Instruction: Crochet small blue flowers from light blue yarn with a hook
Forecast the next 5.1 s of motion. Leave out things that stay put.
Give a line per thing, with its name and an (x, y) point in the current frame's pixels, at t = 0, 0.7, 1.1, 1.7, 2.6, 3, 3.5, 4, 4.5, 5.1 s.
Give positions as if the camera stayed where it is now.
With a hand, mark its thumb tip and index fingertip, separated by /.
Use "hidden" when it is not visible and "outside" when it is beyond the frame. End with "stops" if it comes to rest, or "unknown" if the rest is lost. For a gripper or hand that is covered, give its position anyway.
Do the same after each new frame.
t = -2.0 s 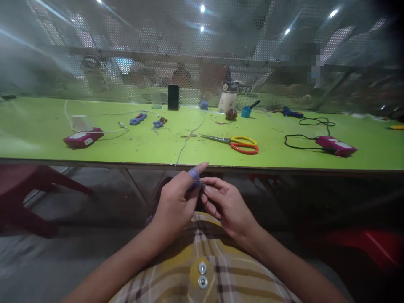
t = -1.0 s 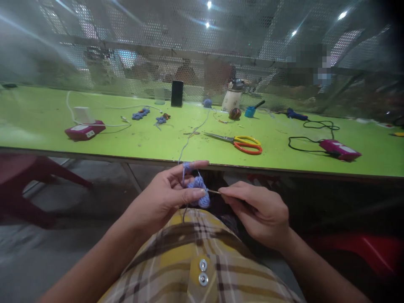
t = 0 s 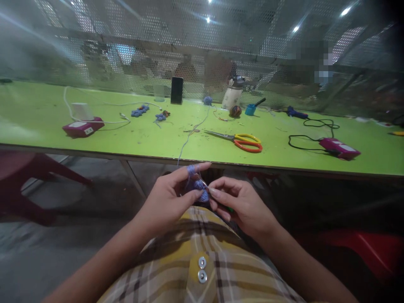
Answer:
light blue crochet flower: (199, 191) (195, 183) (193, 186) (197, 186) (202, 194) (199, 189) (200, 192) (201, 191) (193, 187) (201, 195)
crochet hook with green handle: (208, 188) (206, 181) (212, 189) (208, 178) (207, 187) (207, 180) (210, 182) (210, 179) (213, 192) (206, 182)
left hand: (205, 191)/(209, 165) (203, 181)/(198, 162) (198, 184)/(197, 173) (200, 189)/(206, 149) (203, 193)/(212, 153) (204, 187)/(200, 147) (207, 192)/(212, 164) (205, 189)/(209, 154) (198, 187)/(203, 165) (209, 195)/(208, 158)
right hand: (209, 190)/(208, 194) (209, 186)/(207, 183) (217, 194)/(211, 192) (209, 180)/(207, 185) (209, 188)/(209, 192) (212, 189)/(210, 189) (213, 189)/(211, 192) (211, 184)/(210, 185) (219, 198)/(215, 198) (209, 185)/(203, 179)

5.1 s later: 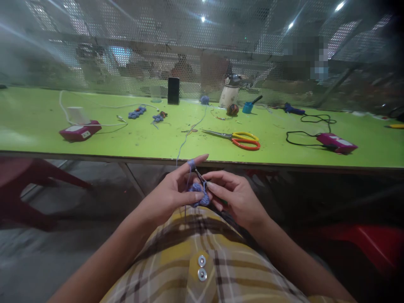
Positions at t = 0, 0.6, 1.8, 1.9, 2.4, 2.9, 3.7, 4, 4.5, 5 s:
crochet hook with green handle: (204, 182) (207, 176) (210, 184) (210, 185) (209, 189) (210, 191) (207, 192) (207, 191) (207, 174) (209, 182)
left hand: (208, 195)/(206, 157) (205, 190)/(206, 165) (203, 195)/(205, 169) (203, 194)/(206, 170) (204, 193)/(205, 172) (200, 193)/(202, 167) (204, 200)/(204, 167) (202, 200)/(205, 168) (203, 185)/(200, 163) (203, 194)/(203, 167)
right hand: (207, 185)/(202, 179) (208, 182)/(204, 178) (205, 197)/(209, 194) (206, 199)/(209, 196) (204, 202)/(207, 199) (205, 206)/(208, 202) (206, 198)/(202, 196) (208, 195)/(199, 189) (208, 180)/(203, 172) (210, 188)/(204, 178)

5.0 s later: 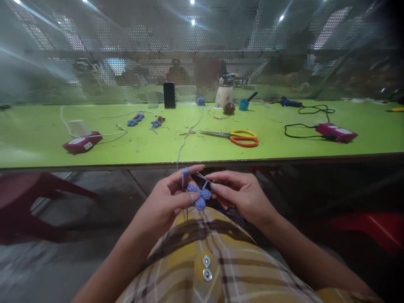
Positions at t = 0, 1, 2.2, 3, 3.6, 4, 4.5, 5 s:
light blue crochet flower: (199, 196) (198, 202) (201, 208) (199, 202) (200, 203) stops
crochet hook with green handle: (209, 182) (210, 190) (210, 202) (208, 197) (217, 195) stops
left hand: (204, 195)/(202, 168) (203, 201)/(208, 175) (206, 205)/(214, 192) (200, 196)/(209, 187) (200, 196)/(208, 188) (201, 197)/(209, 188) (207, 201)/(211, 189) (207, 204)/(209, 187)
right hand: (211, 188)/(204, 179) (214, 195)/(204, 189) (226, 205)/(214, 211) (228, 197)/(216, 201) (224, 203)/(222, 204) (231, 202)/(223, 204) stops

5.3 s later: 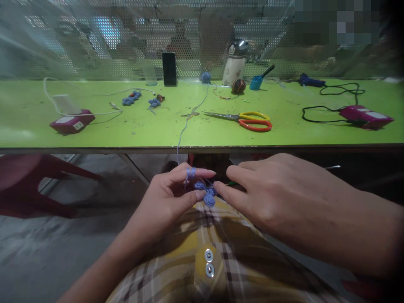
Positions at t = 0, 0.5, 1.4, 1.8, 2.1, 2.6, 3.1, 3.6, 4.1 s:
light blue crochet flower: (206, 193) (199, 181) (201, 173) (201, 181) (206, 185) (203, 182) (200, 182) (199, 185) (199, 181)
crochet hook with green handle: (222, 185) (218, 179) (210, 167) (215, 176) (217, 179) (215, 177) (212, 175) (209, 176) hidden
left hand: (211, 192)/(215, 175) (198, 182)/(214, 165) (206, 176)/(202, 158) (202, 177)/(197, 182) (210, 184)/(208, 163) (213, 177)/(210, 152) (208, 181)/(208, 165) (209, 186)/(211, 156) (203, 179)/(218, 166)
right hand: (239, 195)/(231, 198) (228, 180)/(216, 186) (233, 173)/(207, 167) (233, 178)/(211, 180) (226, 183)/(210, 180) (218, 182)/(206, 176) (217, 180)/(206, 176) (212, 182)/(204, 177) (210, 178)/(205, 174)

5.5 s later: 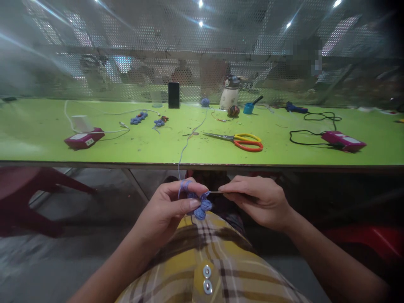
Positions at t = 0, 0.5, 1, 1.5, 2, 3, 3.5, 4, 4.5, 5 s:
light blue crochet flower: (200, 205) (204, 204) (202, 205) (206, 191) (204, 196) (206, 205) (201, 196) (200, 186) (201, 192) (201, 195)
crochet hook with green handle: (217, 193) (214, 193) (212, 195) (208, 178) (216, 182) (215, 199) (210, 192) (210, 189) (209, 187) (211, 194)
left hand: (204, 204)/(203, 191) (210, 202)/(206, 181) (210, 205)/(208, 161) (201, 196)/(214, 174) (209, 192)/(209, 168) (211, 200)/(216, 184) (204, 196)/(212, 180) (199, 190)/(209, 167) (208, 193)/(210, 177) (202, 193)/(199, 188)
right hand: (228, 195)/(218, 195) (218, 199)/(214, 198) (214, 199)/(210, 199) (211, 187)/(205, 178) (219, 190)/(212, 182) (238, 201)/(212, 205) (236, 201)/(211, 194) (209, 191)/(203, 185) (229, 195)/(209, 189) (229, 198)/(208, 196)

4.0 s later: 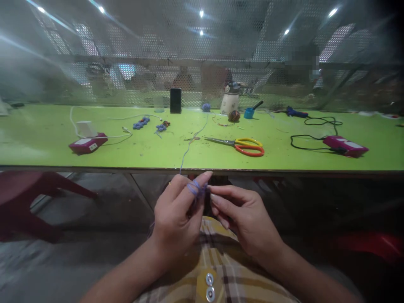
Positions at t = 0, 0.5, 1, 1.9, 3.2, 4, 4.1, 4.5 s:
light blue crochet flower: (202, 193) (203, 198) (202, 202) (207, 203) (203, 208) (205, 207) (205, 206) (204, 210)
crochet hook with green handle: (211, 196) (211, 193) (213, 201) (218, 196) (224, 196) (218, 199) (218, 194) (211, 197)
left hand: (201, 196)/(211, 173) (210, 199)/(212, 183) (204, 200)/(201, 194) (215, 203)/(215, 179) (214, 205)/(210, 179) (211, 203)/(205, 195) (210, 200)/(200, 196) (215, 208)/(195, 152)
right hand: (210, 198)/(205, 191) (231, 202)/(210, 195) (231, 205)/(210, 202) (223, 203)/(211, 195) (233, 200)/(218, 195) (225, 206)/(217, 203) (224, 203)/(217, 199) (219, 204)/(206, 195)

